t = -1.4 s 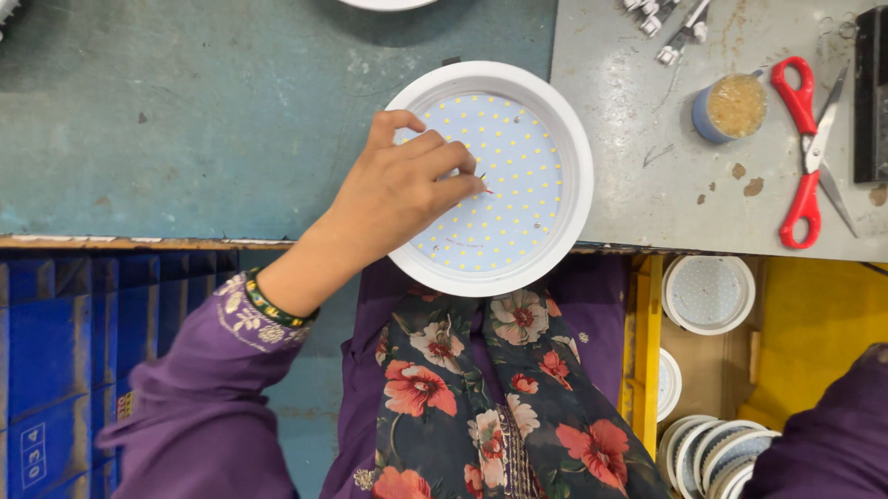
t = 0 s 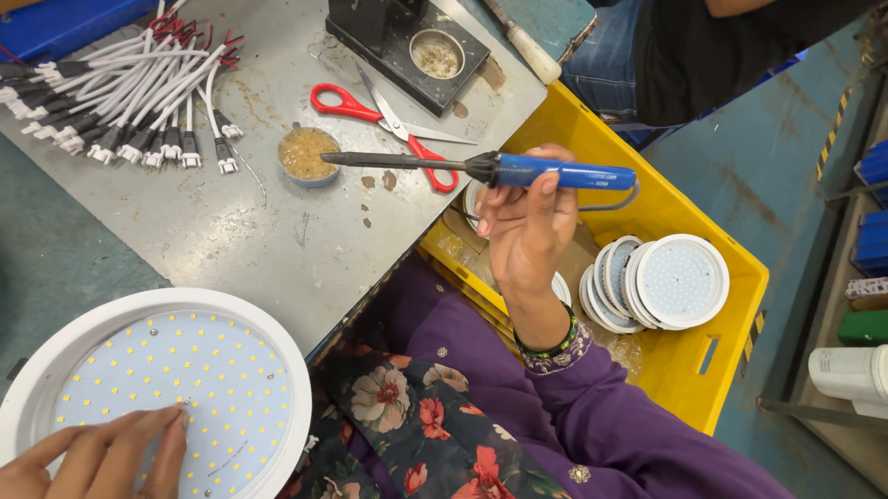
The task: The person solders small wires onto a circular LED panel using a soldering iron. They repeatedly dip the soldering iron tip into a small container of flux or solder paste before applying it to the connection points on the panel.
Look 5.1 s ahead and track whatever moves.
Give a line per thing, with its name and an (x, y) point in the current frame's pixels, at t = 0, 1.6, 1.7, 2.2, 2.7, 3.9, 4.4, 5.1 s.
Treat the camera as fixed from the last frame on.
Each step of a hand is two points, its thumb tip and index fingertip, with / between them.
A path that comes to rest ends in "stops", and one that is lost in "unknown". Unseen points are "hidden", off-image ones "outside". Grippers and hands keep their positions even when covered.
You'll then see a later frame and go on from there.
blue-handled soldering iron: (486, 169) hidden (447, 139) (362, 301) (296, 366) (290, 357) (329, 318) (398, 247)
round white LED panel: (160, 409) (160, 409) (160, 409) (160, 409) (160, 409) (160, 409) (160, 409) (134, 440)
left hand: (168, 448)/(167, 428) (176, 408)/(167, 413) (176, 409)/(165, 413) (165, 422)/(160, 428) (168, 431)/(166, 433) (154, 433)/(165, 430) (146, 441)/(140, 439) outside

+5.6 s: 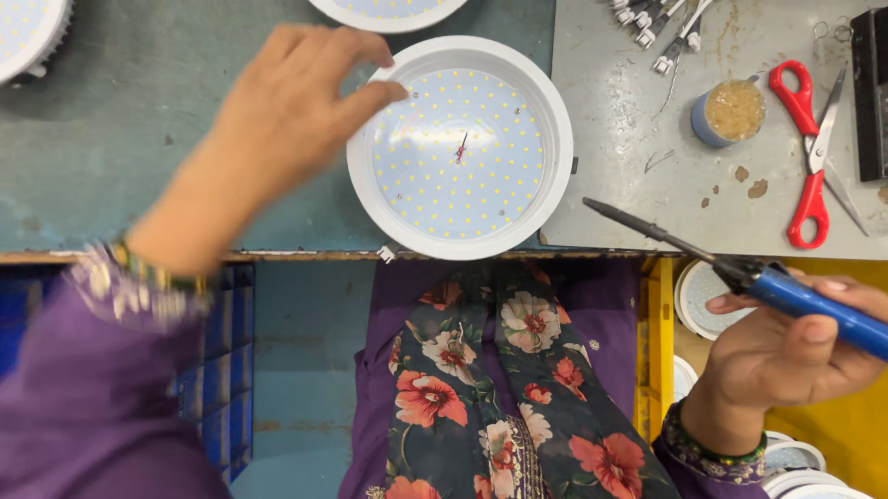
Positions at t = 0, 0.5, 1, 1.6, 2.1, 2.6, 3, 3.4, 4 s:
blue-handled soldering iron: (746, 274) (738, 271) (773, 276) (771, 266) (777, 268) (766, 269) (767, 266) (787, 266) (679, 252)
round white LED panel: (461, 148) (436, 174) (425, 170) stops
left hand: (384, 135)/(403, 109) (406, 275)/(432, 259) (439, 185)/(435, 175) (434, 179)/(432, 167) (438, 197)/(426, 189) (448, 180)/(441, 167) (448, 179)/(445, 174) (447, 195)/(446, 185) (439, 214)/(448, 195)
right hand: (825, 322)/(836, 290) (820, 307)/(821, 279) (850, 331)/(820, 281) (844, 328)/(777, 286) (851, 332)/(780, 288) (844, 325)/(775, 284) (840, 323)/(770, 287) (865, 333)/(784, 278) (750, 293)/(740, 249)

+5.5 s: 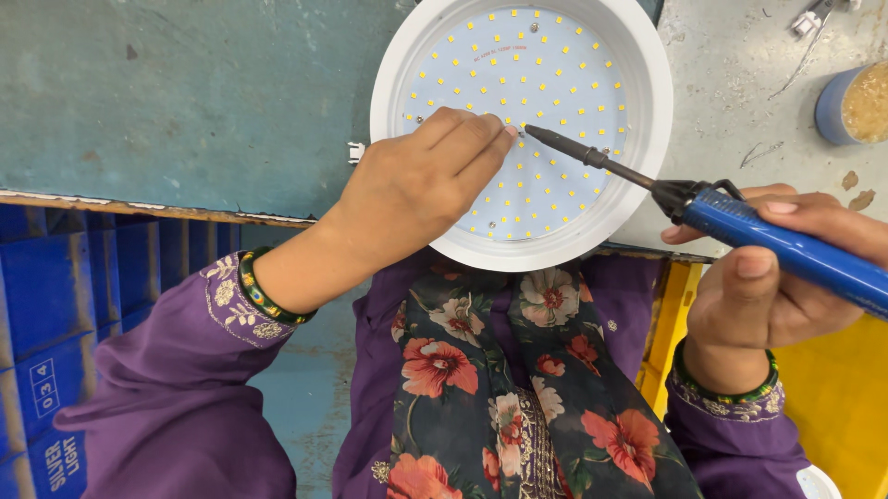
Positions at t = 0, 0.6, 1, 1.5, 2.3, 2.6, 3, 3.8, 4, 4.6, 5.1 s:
blue-handled soldering iron: (699, 207) (692, 205) (685, 206) (720, 214) (829, 236) outside (883, 215) (887, 236) outside outside (866, 239)
round white LED panel: (522, 125) (522, 125) (522, 125) (522, 125) (504, 110) (326, 95) outside outside hidden hidden hidden
round white LED panel: outside outside outside outside outside outside outside outside outside (457, 6) (503, 108)
left hand: (477, 163)/(505, 127) (481, 163)/(504, 131) (479, 166)/(502, 133) (478, 166)/(496, 135) (460, 240)/(491, 224) (353, 218)/(369, 203) (151, 101)/(142, 75) outside outside (444, 183)/(462, 153) (442, 130)/(457, 107)
right hand: (749, 250)/(784, 217) (742, 246)/(775, 215) (733, 244)/(768, 214) (786, 268)/(804, 218) outside outside/(881, 240) outside/(873, 237) outside outside outside outside/(841, 265)

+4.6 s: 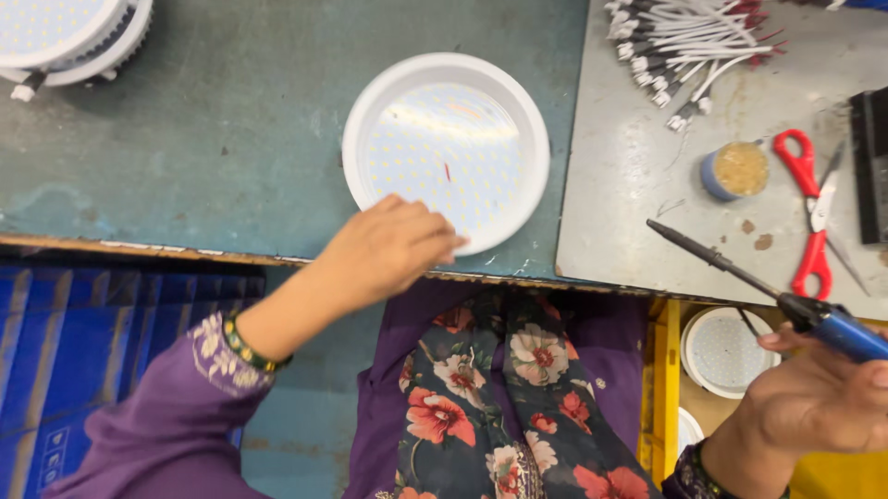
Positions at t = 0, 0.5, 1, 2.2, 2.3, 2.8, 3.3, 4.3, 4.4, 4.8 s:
blue-handled soldering iron: (813, 316) (810, 306) (798, 307) (659, 168) (633, 162) (620, 171) (617, 173) (627, 195) (622, 193) (649, 200)
round white LED panel: (445, 154) (470, 202) stops
left hand: (445, 260)/(456, 239) (441, 223)/(450, 208) (463, 207)/(463, 200) (458, 215)/(452, 205) (457, 217)/(452, 206) (453, 213)/(461, 205) (451, 227)/(450, 216) (465, 226)/(464, 219) (463, 223)/(459, 214) (455, 235)/(460, 225)
right hand: (875, 378)/(839, 340) (870, 379)/(800, 331) (861, 374)/(792, 327) (706, 213)/(692, 172) (686, 198)/(670, 158) (673, 189)/(652, 157) (671, 199)/(646, 169) (675, 232)/(645, 202) (668, 228)/(644, 197) (695, 241)/(671, 209)

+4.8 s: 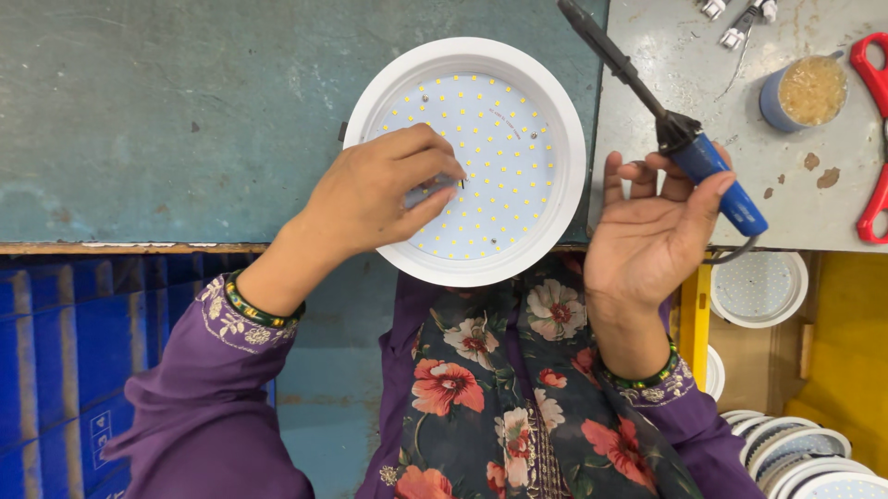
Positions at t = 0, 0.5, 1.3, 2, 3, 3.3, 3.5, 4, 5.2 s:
blue-handled soldering iron: (681, 137) (802, 218) (825, 227) (668, 259) (653, 248) (663, 250) (664, 250) (658, 250) (624, 253)
left hand: (447, 190)/(453, 179) (456, 181)/(453, 172) (469, 165)/(469, 159) (470, 187)/(463, 177) (468, 175)/(462, 167) (466, 171)/(459, 161) (466, 172)/(463, 164) (470, 174)/(458, 165) (474, 178)/(462, 171)
right hand: (736, 187)/(707, 147) (856, 283)/(796, 236) (871, 315)/(790, 275) (727, 302)/(744, 265) (700, 288)/(728, 257) (713, 291)/(739, 262) (713, 288)/(746, 262) (703, 287)/(737, 261) (658, 289)/(705, 260)

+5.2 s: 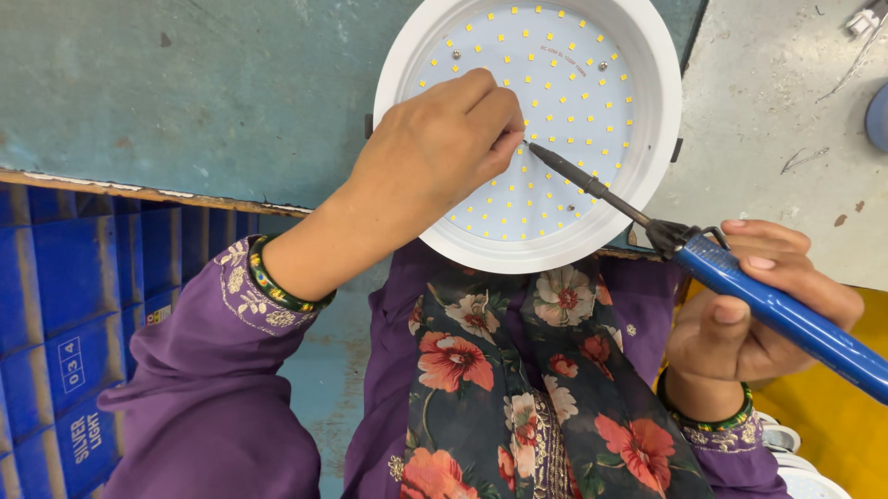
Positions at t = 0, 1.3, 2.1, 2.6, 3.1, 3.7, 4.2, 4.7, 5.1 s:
blue-handled soldering iron: (685, 248) (676, 246) (831, 263) outside outside (875, 247) (877, 252) (881, 252) (886, 265)
round white LED panel: (527, 130) (527, 130) (527, 130) (539, 63) (481, 35) (487, 61) stops
left hand: (516, 134)/(504, 124) (515, 136)/(500, 125) (559, 220)/(566, 113) (393, 159)/(439, 160) (502, 173)/(503, 109) (470, 89)/(464, 52) (466, 75)/(458, 66) (480, 74)/(467, 60) (485, 70)/(478, 43)
right hand: (726, 300)/(781, 269) (712, 307)/(769, 271) outside outside outside outside outside/(878, 278) outside/(872, 277) outside/(886, 281)

